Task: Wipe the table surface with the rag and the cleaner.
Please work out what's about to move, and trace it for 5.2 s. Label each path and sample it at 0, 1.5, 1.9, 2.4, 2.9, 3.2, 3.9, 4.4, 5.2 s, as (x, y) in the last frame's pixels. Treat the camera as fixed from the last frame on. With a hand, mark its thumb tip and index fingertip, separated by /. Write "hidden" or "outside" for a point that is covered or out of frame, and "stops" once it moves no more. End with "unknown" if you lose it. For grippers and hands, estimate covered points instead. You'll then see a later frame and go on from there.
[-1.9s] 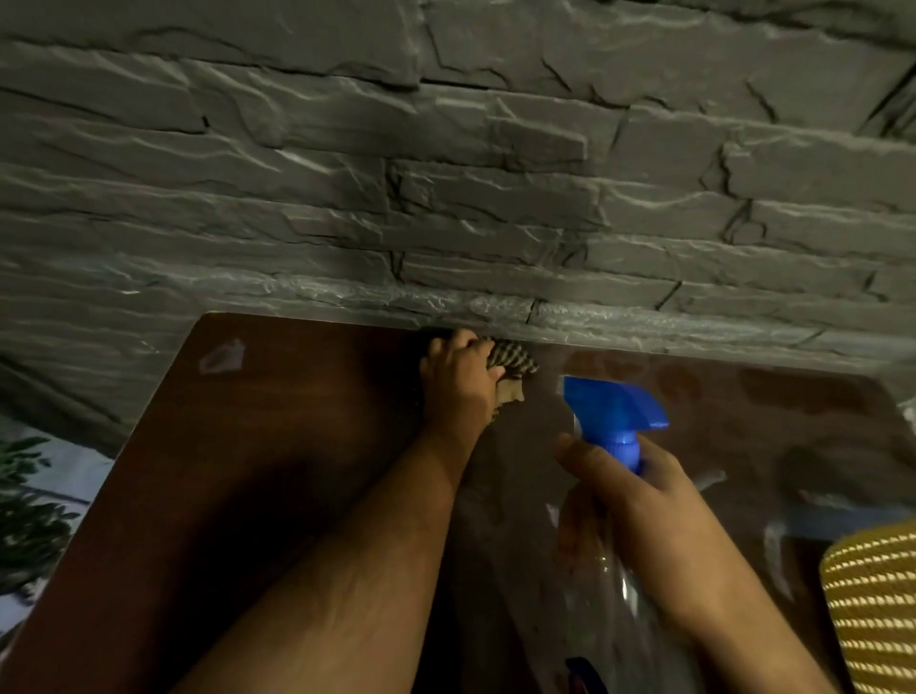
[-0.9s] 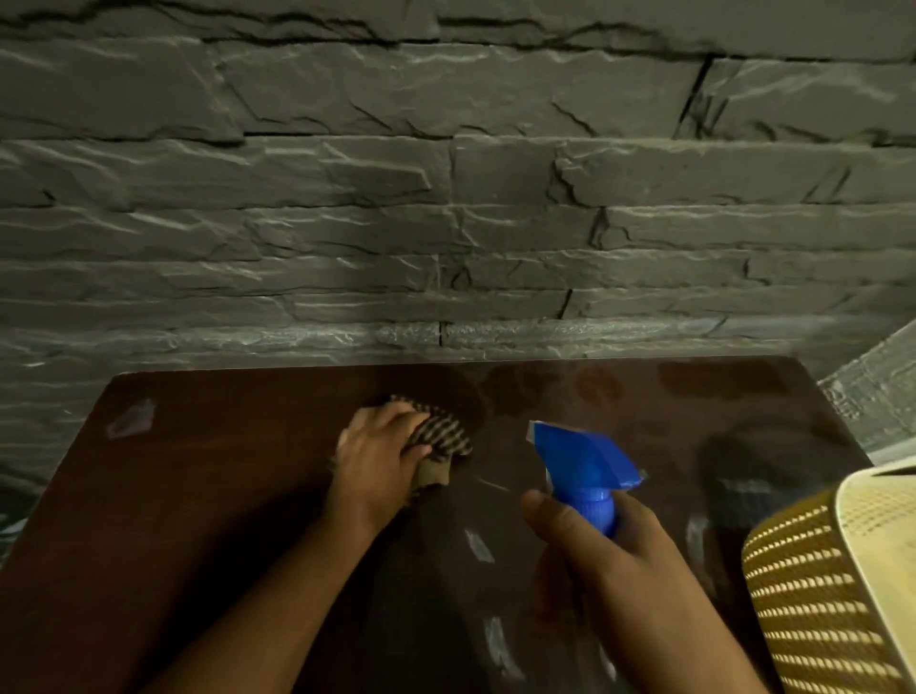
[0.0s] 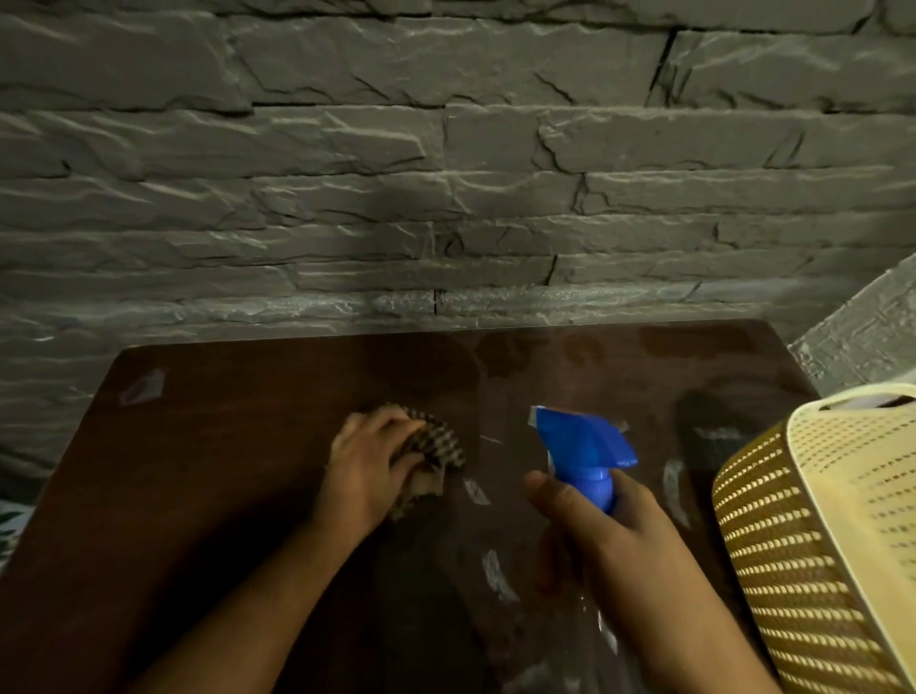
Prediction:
checkered rag: (424, 452) (455, 504) (434, 489) (460, 569) outside (412, 645) outside outside outside
clear spray bottle with blue nozzle: (591, 587) outside outside outside outside outside outside outside hidden
left hand: (414, 438)/(416, 410) (435, 497)/(433, 463) (423, 493)/(415, 462) (453, 573)/(449, 530) (458, 693)/(458, 635) (415, 661)/(407, 611) outside outside/(334, 660) outside
right hand: (516, 482)/(531, 487) (524, 556)/(531, 552) (527, 622)/(537, 614) outside outside outside outside outside outside

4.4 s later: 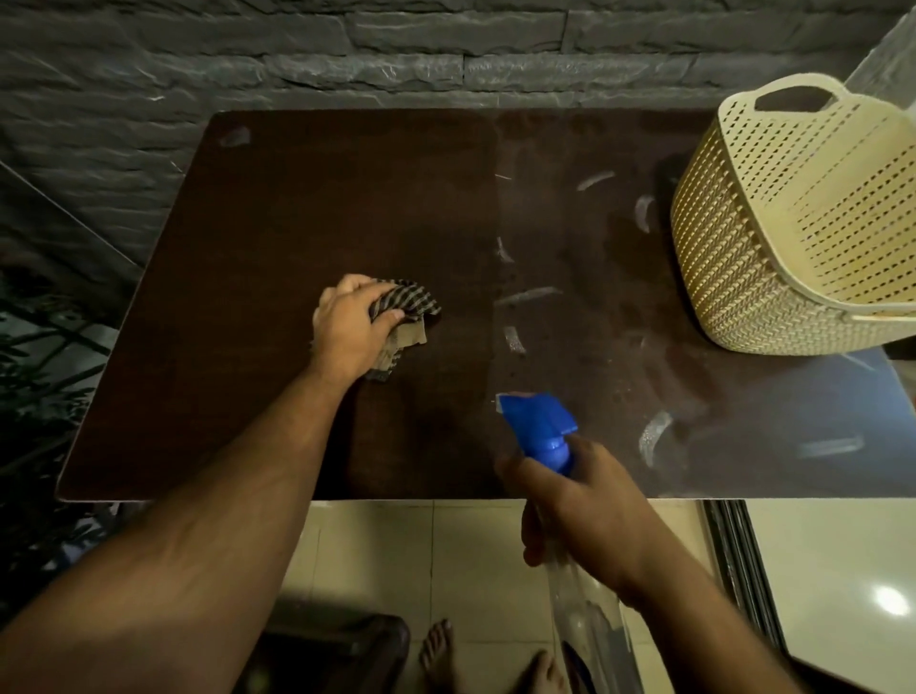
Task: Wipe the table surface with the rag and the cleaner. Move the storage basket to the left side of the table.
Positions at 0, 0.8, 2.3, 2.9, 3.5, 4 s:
checkered rag: (401, 318) (442, 366) (479, 521) (486, 476) (668, 392) (701, 407)
clear spray bottle with blue nozzle: (574, 572) (629, 656) outside outside outside outside
left hand: (395, 304)/(387, 278) (441, 376)/(436, 343) (469, 521)/(474, 482) (469, 492)/(464, 459) (691, 369)/(679, 372) (726, 377)/(687, 378)
right hand: (497, 463)/(512, 463) (530, 529)/(544, 529) (577, 533)/(588, 517) (913, 422)/outside outside outside

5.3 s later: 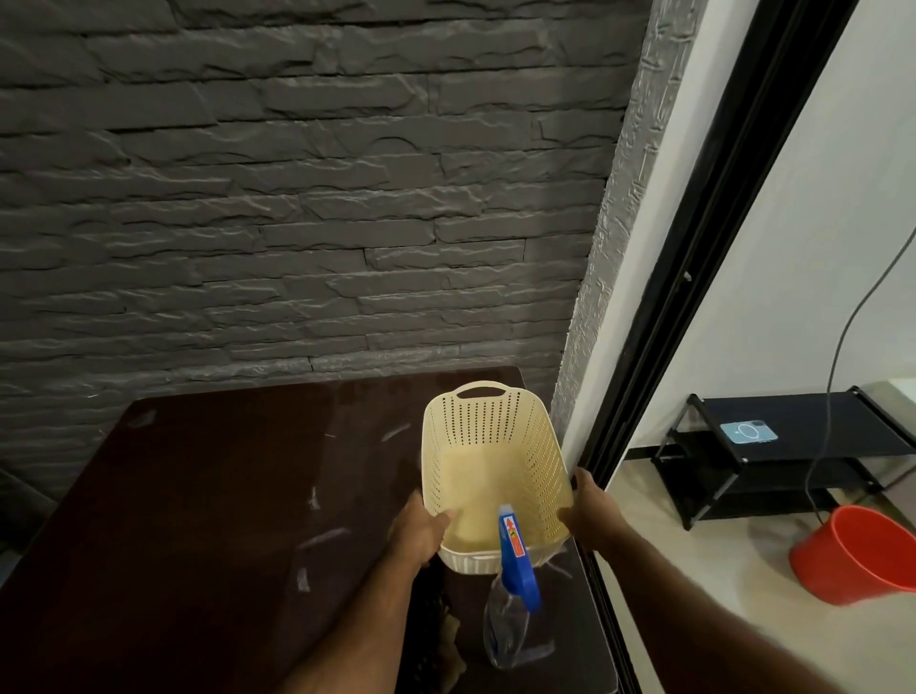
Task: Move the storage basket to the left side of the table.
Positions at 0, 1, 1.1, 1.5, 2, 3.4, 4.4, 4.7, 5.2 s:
cream plastic storage basket: (491, 477) (346, 382) (301, 381) (181, 399) (176, 412) (116, 425) (135, 425) stops
left hand: (452, 511)/(434, 497) (282, 407)/(290, 400) (225, 409)/(237, 399) (86, 432)/(108, 416) (81, 446)/(98, 430) (38, 456)/(59, 439) (61, 460)/(80, 440) (72, 445)/(76, 438) (16, 431)/(18, 427)
right hand: (561, 513)/(571, 475) (422, 411)/(415, 388) (373, 414)/(367, 389) (243, 439)/(255, 413) (237, 442)/(247, 423) (134, 444)/(154, 434) (147, 444)/(172, 433) (140, 439)/(177, 428) (131, 436)/(186, 408)

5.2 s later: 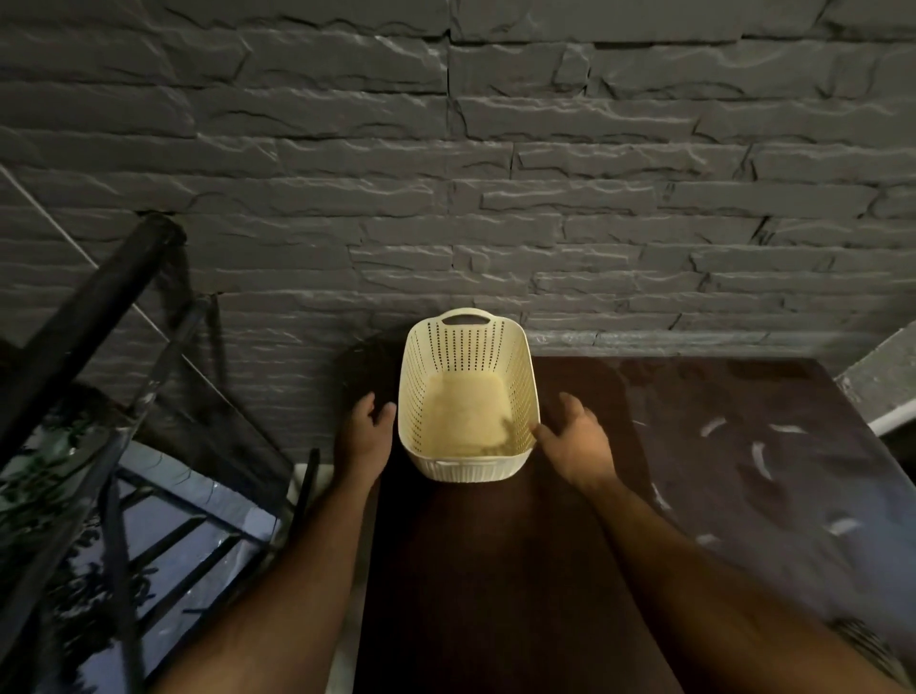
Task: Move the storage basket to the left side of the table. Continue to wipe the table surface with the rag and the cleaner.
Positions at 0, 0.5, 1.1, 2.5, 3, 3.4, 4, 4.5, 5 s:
checkered rag: (866, 644) (866, 644) (866, 644) (844, 654) (786, 571) (659, 453) (598, 396) stops
clear spray bottle with blue nozzle: outside outside outside outside outside (888, 514) (777, 436) (810, 453) (817, 441)
left hand: (392, 406)/(372, 397) (539, 458)/(520, 429) outside (857, 657)/(819, 634) (813, 559)/(781, 550) (680, 439)/(655, 443) (613, 379)/(593, 380) stops
right hand: (530, 427)/(564, 397) (647, 481)/(665, 429) outside outside outside (829, 448)/(823, 438) (728, 383)/(729, 381) (755, 411)/(752, 408) (764, 399)/(760, 396)

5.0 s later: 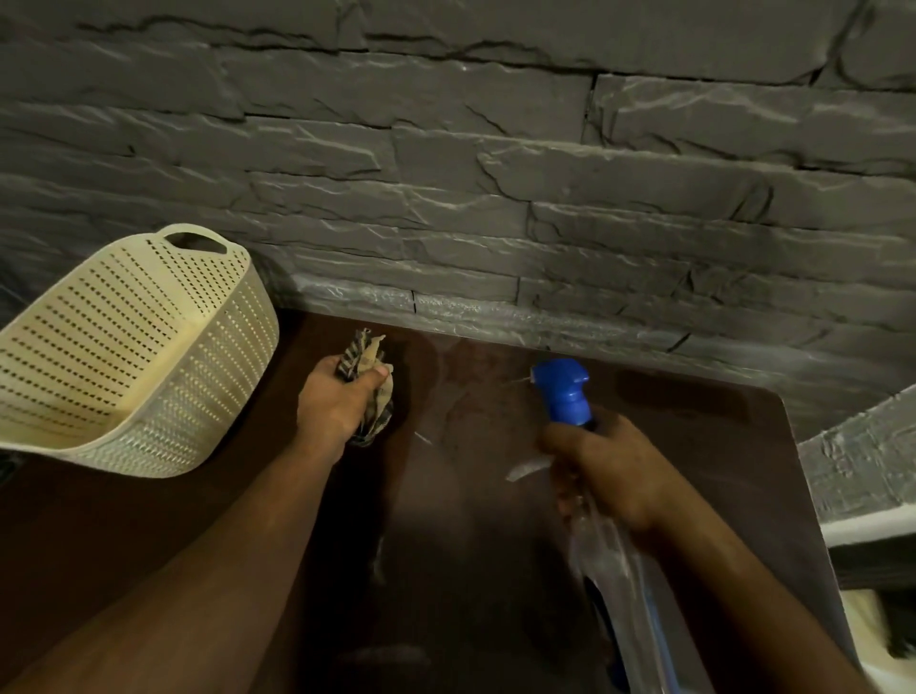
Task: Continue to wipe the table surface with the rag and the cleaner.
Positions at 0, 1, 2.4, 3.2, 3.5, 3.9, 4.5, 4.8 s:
checkered rag: (371, 386) (440, 327) (464, 353) (526, 353) (527, 352) (469, 360) (445, 396) (499, 445)
clear spray bottle with blue nozzle: (603, 541) (565, 438) (619, 501) (628, 497) (642, 501) (622, 513) (571, 526) (564, 541)
left hand: (383, 365)/(363, 365) (439, 324)/(423, 337) (474, 359)/(450, 359) (523, 352)/(507, 347) (524, 358)/(510, 345) (474, 375)/(460, 354) (443, 405)/(443, 382) (499, 465)/(505, 438)
right hand: (535, 438)/(541, 432) (526, 378)/(525, 377) (572, 410)/(572, 402) (583, 411)/(582, 403) (596, 418)/(596, 411) (577, 430)/(574, 419) (532, 444)/(535, 438) (535, 458)/(538, 452)

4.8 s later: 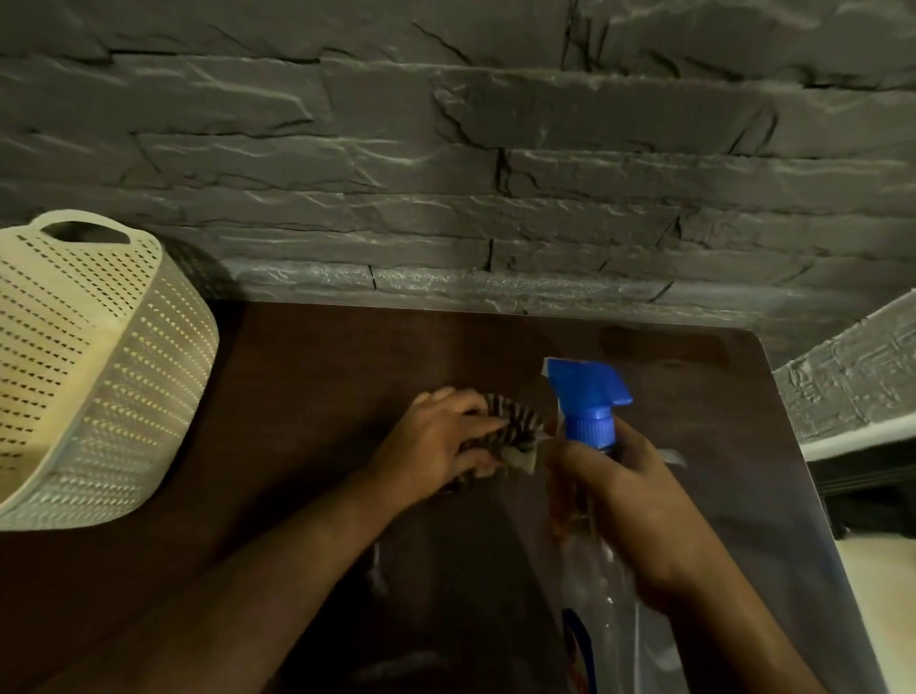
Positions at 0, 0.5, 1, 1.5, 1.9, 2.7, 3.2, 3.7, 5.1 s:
checkered rag: (497, 435) (432, 458) (357, 443) (363, 447) (362, 467) (419, 506) (419, 472) (432, 461) (384, 573)
clear spray bottle with blue nozzle: (593, 544) (595, 666) outside outside outside outside outside outside outside
left hand: (492, 446)/(493, 416) (424, 468)/(418, 432) (365, 444)/(345, 413) (370, 440)/(347, 414) (365, 466)/(345, 435) (427, 503)/(414, 468) (424, 484)/(413, 448) (433, 465)/(420, 433) (386, 582)/(378, 532)
right hand: (543, 450)/(544, 441) (537, 561)/(539, 544) outside outside outside outside outside outside outside

